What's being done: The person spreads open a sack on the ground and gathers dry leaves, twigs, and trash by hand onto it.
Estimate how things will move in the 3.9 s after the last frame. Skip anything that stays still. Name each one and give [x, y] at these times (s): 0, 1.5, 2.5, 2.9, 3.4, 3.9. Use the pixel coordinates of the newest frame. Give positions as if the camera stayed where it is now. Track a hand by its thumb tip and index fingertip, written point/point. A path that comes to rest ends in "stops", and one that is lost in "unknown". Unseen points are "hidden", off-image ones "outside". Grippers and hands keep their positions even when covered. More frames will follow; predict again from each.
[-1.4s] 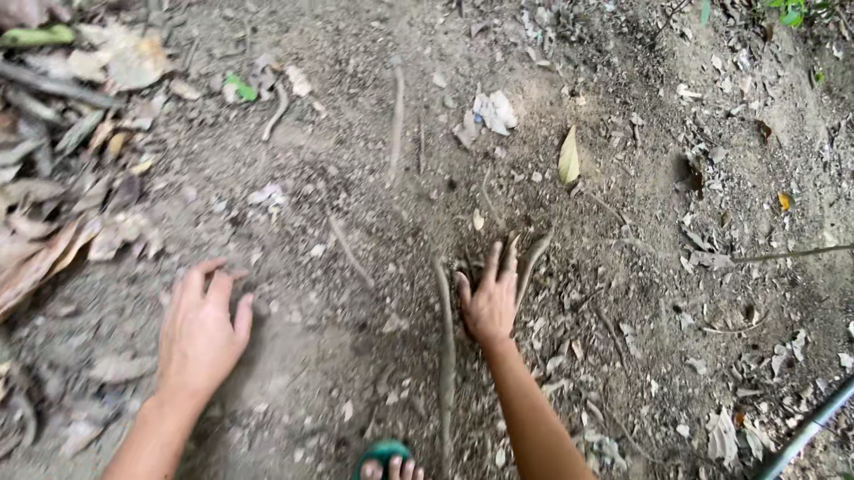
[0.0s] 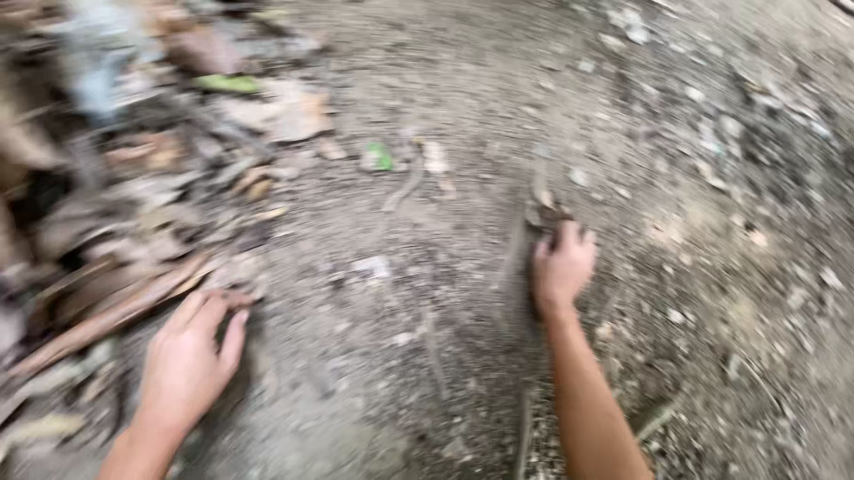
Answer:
thin dark stick: hidden hidden hidden [86, 231] outside outside
left hand: [240, 319]/[238, 306] outside outside outside outside outside
right hand: [541, 234]/[552, 225] [61, 345]/[161, 265] [53, 318]/[81, 298] [111, 239]/[152, 230] outside outside

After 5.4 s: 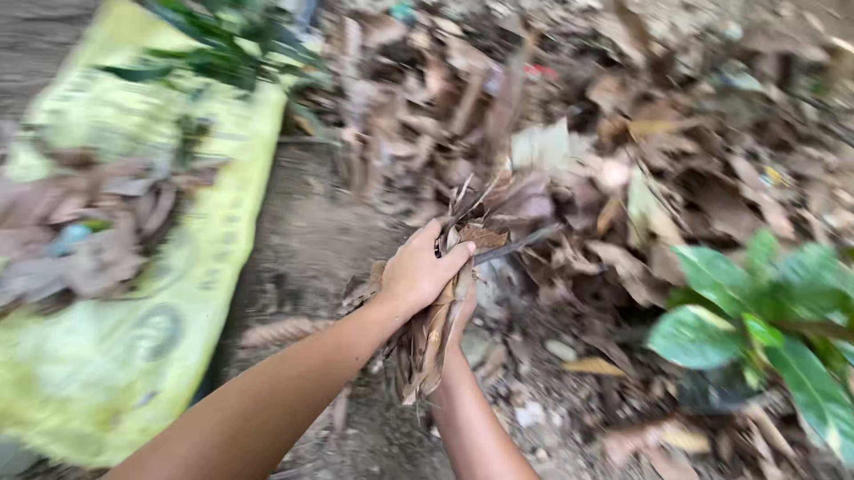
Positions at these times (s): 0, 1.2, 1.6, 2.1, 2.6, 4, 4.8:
bunch of dry leaves and twigs: [438, 293] [171, 263] hidden hidden hidden hidden hidden
bunch of broad brown leaves: hidden hidden hidden hidden hidden [500, 243] [460, 225]
left hand: [471, 250]/[452, 227] [297, 328]/[304, 323] [494, 292]/[493, 224] [492, 437]/[507, 437] [512, 321]/[515, 301] [408, 322]/[387, 258] [448, 243]/[417, 220]
right hand: [465, 255]/[444, 241] [426, 413]/[446, 355] [537, 366]/[580, 337] [543, 464]/[566, 465] outside [567, 286]/[605, 290] [547, 276]/[558, 277]

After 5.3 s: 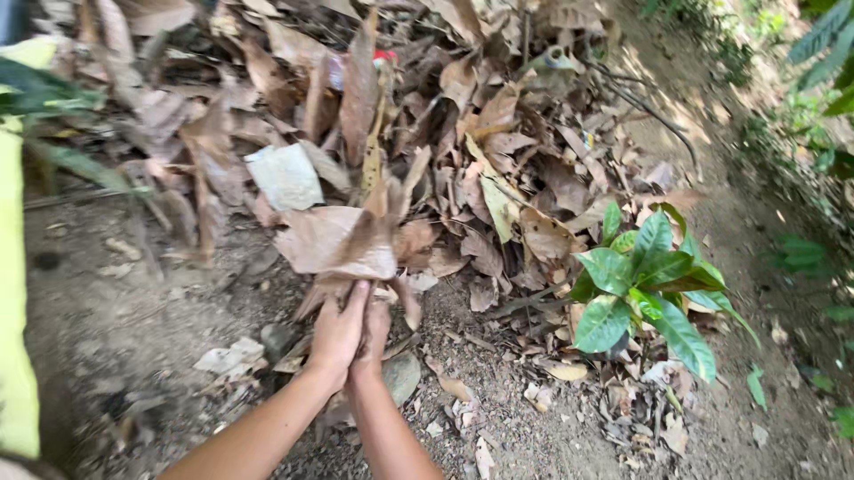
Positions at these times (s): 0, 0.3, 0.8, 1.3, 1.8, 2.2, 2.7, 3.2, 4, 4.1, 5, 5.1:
bunch of broad brown leaves: [347, 247] [257, 233] outside outside outside outside hidden hidden hidden hidden hidden hidden
pale blue-white wrapper: [284, 176] [284, 176] [284, 176] [284, 176] [284, 176] [275, 191] [185, 241] stops
long thick branch: hidden hidden hidden hidden hidden hidden hidden hidden [313, 192] [295, 201] [178, 268] [138, 274]
dirty funnel-shaped plastic bottle top: hidden [400, 182] [400, 182] [400, 182] [400, 182] [400, 182] [405, 191] [350, 246] stops
left hand: [360, 284]/[357, 287] [264, 298]/[269, 287] outside outside [127, 389]/[106, 360] [242, 395]/[157, 349] [207, 309]/[198, 297] [323, 286]/[274, 266] [232, 272]/[212, 234] [195, 309]/[192, 288] [120, 355]/[71, 358] [80, 364]/[30, 369]
right hand: [367, 292]/[353, 286] [280, 297]/[259, 283] outside [291, 423]/[277, 367] [367, 233]/[361, 213] [278, 215]/[282, 163] [388, 204]/[398, 179] [394, 216]/[384, 225] [294, 268]/[292, 267] [314, 283]/[315, 280] [320, 171]/[344, 179] [304, 179]/[324, 184]

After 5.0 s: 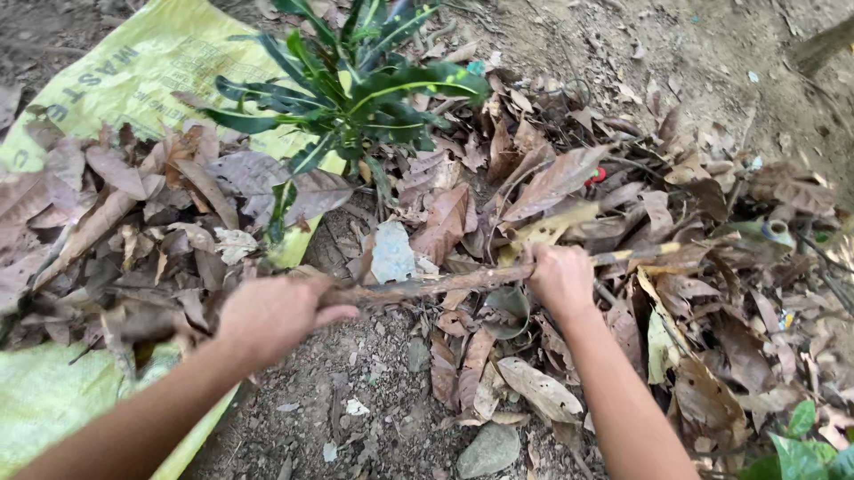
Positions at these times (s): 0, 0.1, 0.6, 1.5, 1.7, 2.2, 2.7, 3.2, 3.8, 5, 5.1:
pale blue-white wrapper: [392, 252] [392, 252] [392, 252] [392, 252] [392, 252] [392, 252] [392, 252] [455, 291] [449, 309] [174, 300] [174, 300]
long thick branch: [440, 284] [418, 276] [250, 154] [210, 243] stops
bunch of crumpled dry leaves: hidden hidden hidden [474, 337] [474, 337] [507, 309] [505, 353] [496, 338] [446, 272] [96, 235] [96, 235]
left hand: [346, 315]/[311, 298] [323, 307]/[287, 292] outside [371, 299]/[386, 272] [409, 313]/[395, 257] [462, 402]/[460, 332] [447, 317]/[439, 278] [439, 267]/[395, 224] [463, 303]/[446, 292] [147, 295]/[40, 293] [304, 331]/[255, 300]
right hand: [523, 245]/[536, 259] [508, 246]/[519, 256] [390, 253]/[410, 244] [533, 312]/[543, 323] [582, 381]/[611, 395] [503, 329]/[507, 319] [530, 453]/[557, 427] [569, 332]/[586, 337] [477, 293]/[455, 286] [352, 296]/[349, 262] [428, 303]/[420, 273]

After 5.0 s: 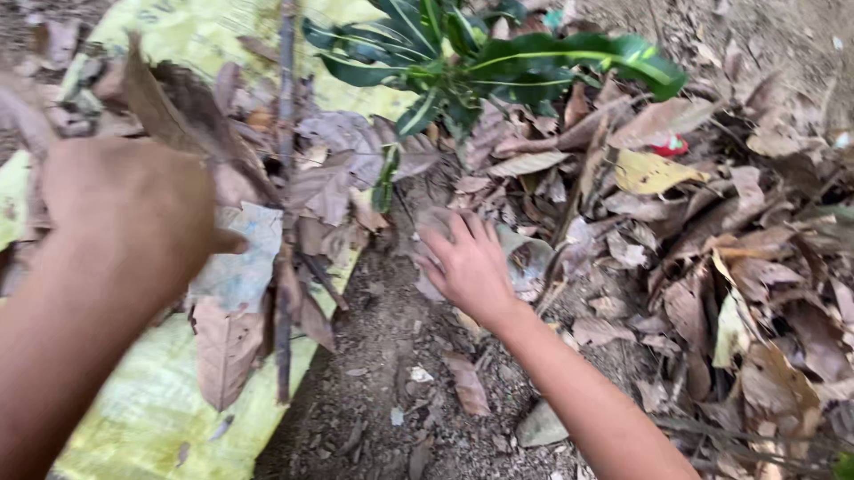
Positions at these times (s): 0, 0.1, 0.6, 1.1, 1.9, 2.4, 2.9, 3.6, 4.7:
dirty funnel-shaped plastic bottle top: [527, 263] [527, 263] [527, 263] [527, 263] [496, 255] [226, 188] [188, 197] [141, 202] [141, 202]
twig with large yellow and brown leaves: [651, 163] [651, 163] [651, 163] [651, 163] [651, 163] [651, 163] [484, 209] [506, 208] [516, 232]
left hand: [233, 258]/[133, 252] [384, 301]/[332, 267] [475, 384]/[483, 375] [441, 240]/[424, 217] [509, 252]/[494, 225] [229, 193]/[193, 149] [182, 197]/[82, 122] [477, 191]/[457, 203] [448, 216]/[461, 196]
right hand: [423, 266]/[421, 230] [492, 275]/[486, 245] [544, 383]/[533, 339] [617, 305]/[638, 310] [541, 254]/[511, 243] [287, 169]/[235, 161] [433, 156]/[436, 166] [454, 289]/[440, 269] [603, 185]/[607, 168]

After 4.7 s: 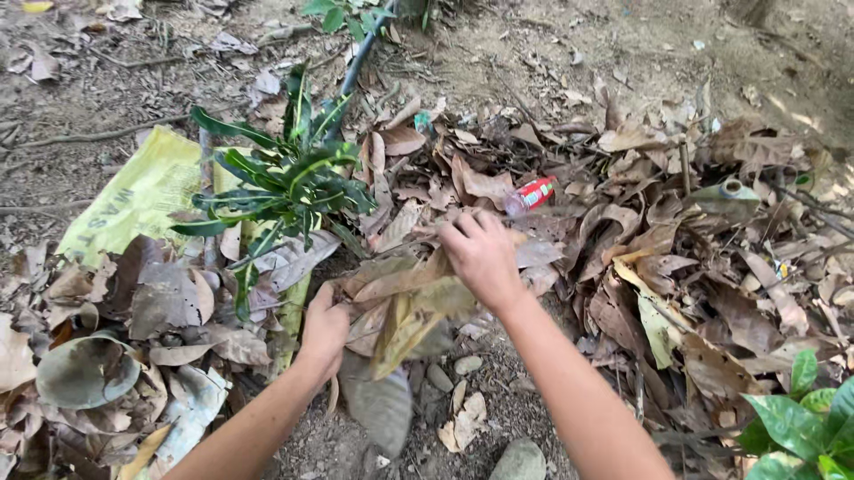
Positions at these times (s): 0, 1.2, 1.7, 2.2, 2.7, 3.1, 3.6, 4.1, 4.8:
twig with large yellow and brown leaves: [407, 300] [343, 315] [348, 295] [378, 301] [338, 277] [243, 254] [157, 279] [178, 284] [188, 302]
left hand: [351, 304]/[359, 283] [208, 223]/[228, 225] [300, 238]/[296, 235] [349, 273]/[349, 269] [356, 303]/[358, 274] [265, 291]/[267, 264] [126, 296]/[89, 271] [213, 343]/[169, 288] [319, 414]/[340, 353]
right hand: [447, 244]/[441, 231] [431, 356]/[437, 351] [420, 329]/[444, 339] [428, 316]/[438, 322] [388, 292]/[391, 291] [303, 326]/[295, 297] [107, 354]/[110, 327] [341, 361]/[342, 341] [425, 464]/[397, 404]

